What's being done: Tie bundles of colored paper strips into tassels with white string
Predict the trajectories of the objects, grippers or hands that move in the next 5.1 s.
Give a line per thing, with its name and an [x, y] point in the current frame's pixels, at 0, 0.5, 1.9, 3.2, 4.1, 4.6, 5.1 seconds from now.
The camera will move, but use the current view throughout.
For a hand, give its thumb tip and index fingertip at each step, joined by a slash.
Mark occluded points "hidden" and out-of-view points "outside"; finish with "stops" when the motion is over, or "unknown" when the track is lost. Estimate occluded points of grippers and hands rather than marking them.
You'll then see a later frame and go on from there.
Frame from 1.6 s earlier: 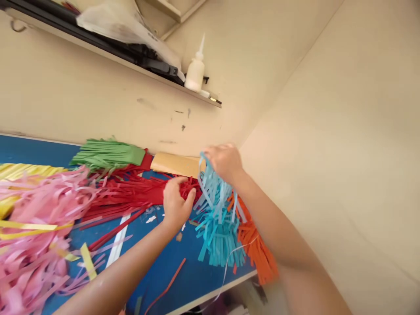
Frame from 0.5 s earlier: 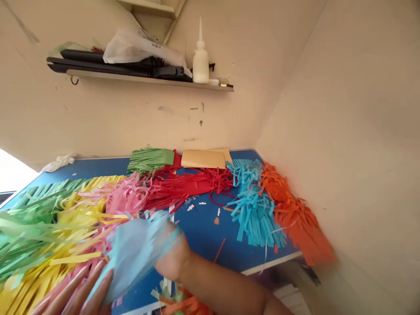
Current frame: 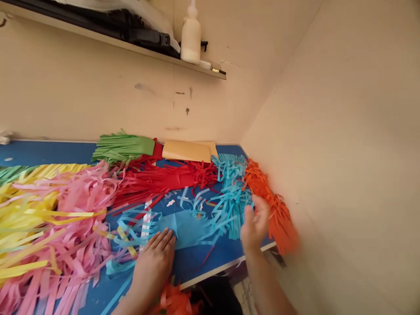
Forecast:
light blue fringed paper tassel: [182, 229] [174, 229] [176, 228] [176, 222] [177, 223] stops
left hand: [172, 246]/[178, 237] [161, 250]/[169, 245] [164, 238]/[169, 235] [165, 222]/[160, 222] [159, 235]/[166, 232] [163, 230]/[160, 236] [162, 230]/[169, 230]
right hand: [244, 207]/[248, 196] [192, 245]/[183, 225] [189, 232]/[186, 230] [188, 210]/[193, 208] [188, 219]/[188, 221] [190, 218]/[193, 218] [189, 218]/[188, 221]

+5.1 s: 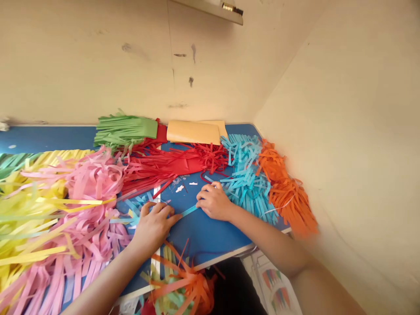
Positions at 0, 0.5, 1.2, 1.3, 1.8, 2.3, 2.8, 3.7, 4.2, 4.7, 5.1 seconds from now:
light blue fringed paper tassel: [188, 212] [185, 210] [187, 213] [188, 213] [188, 212] [187, 209] [174, 228] [159, 247] [151, 256] [124, 267] [143, 270]
left hand: [172, 217]/[180, 217] [182, 212]/[181, 216] [169, 223]/[177, 219] [167, 223]/[171, 222] [173, 217]/[175, 216] [185, 214]/[186, 217] [164, 235]/[176, 234] unknown
right hand: [199, 205]/[198, 207] [189, 211]/[190, 208] [200, 206]/[199, 210] [204, 207]/[205, 208] [204, 205]/[205, 205] [188, 210]/[194, 213] [174, 225]/[177, 235] [170, 191]/[169, 192] [178, 195]/[178, 196] [184, 186]/[183, 184] [181, 191]/[180, 192]

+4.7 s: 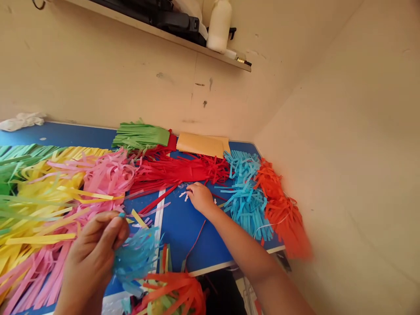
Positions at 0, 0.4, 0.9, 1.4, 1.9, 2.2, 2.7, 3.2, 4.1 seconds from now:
light blue fringed paper tassel: [136, 252] [149, 261] [165, 267] [179, 259] [183, 257] [183, 264] [190, 261] [191, 259] [185, 261]
left hand: [126, 216]/[126, 224] [160, 214]/[157, 221] [178, 226]/[175, 225] [187, 231]/[187, 234] [187, 235]/[189, 240] [188, 237]/[189, 244] [189, 237]/[192, 241] [191, 240]/[195, 239] [189, 241]/[190, 240]
right hand: [188, 193]/[186, 191] [185, 197]/[184, 197] [183, 229]/[176, 227] [193, 222]/[191, 226] [192, 232]/[191, 235] [195, 232]/[193, 238] [197, 231]/[196, 238] [196, 233]/[196, 239] [194, 238]/[189, 240]

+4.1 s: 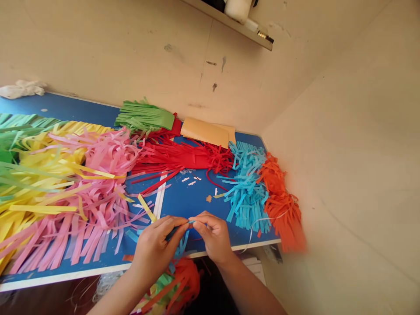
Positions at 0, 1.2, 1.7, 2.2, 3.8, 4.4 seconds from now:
light blue fringed paper tassel: [182, 243] hidden hidden [186, 255] [195, 247] hidden
white string: [257, 221] [255, 226] [250, 219] [235, 218] [243, 227] [243, 227]
right hand: [193, 223]/[188, 224] [272, 201]/[264, 202] [304, 183]/[301, 187] [208, 226]/[204, 236] [207, 173]/[201, 172] [228, 150]/[227, 153]

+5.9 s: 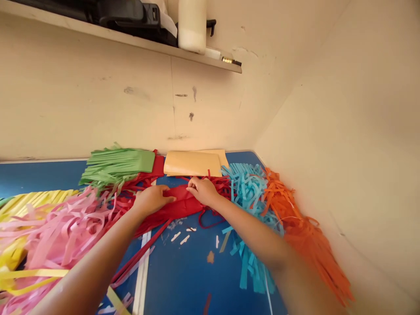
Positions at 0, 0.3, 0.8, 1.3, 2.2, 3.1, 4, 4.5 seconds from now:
left hand: [174, 196]/[169, 192] [176, 200]/[177, 202] [174, 197]/[174, 196] [171, 198]/[169, 199] [173, 197]/[174, 201] [167, 205]/[168, 210] [168, 197]/[168, 198] [174, 201]/[175, 202]
right hand: [187, 189]/[189, 188] [199, 193]/[196, 186] [190, 196]/[186, 191] [190, 190]/[193, 194] [188, 195]/[187, 196] [192, 195]/[192, 200] [193, 193]/[192, 191] [188, 199]/[190, 198]

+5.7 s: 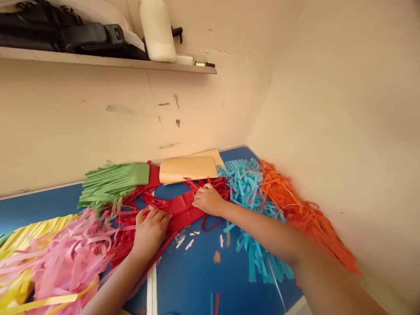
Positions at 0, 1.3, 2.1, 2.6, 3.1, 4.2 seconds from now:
red fringed paper sheet: [184, 208] [183, 210] [185, 208] [187, 208] [178, 208] [169, 209]
left hand: [166, 216]/[172, 218] [178, 207]/[177, 214] [173, 214]/[172, 216] [178, 213]/[185, 212] [169, 194]/[174, 193] [112, 199]/[139, 192]
right hand: [193, 203]/[195, 205] [185, 205]/[188, 204] [195, 203]/[197, 203] [191, 204]/[193, 207] [190, 217]/[189, 215] [197, 201]/[198, 198]

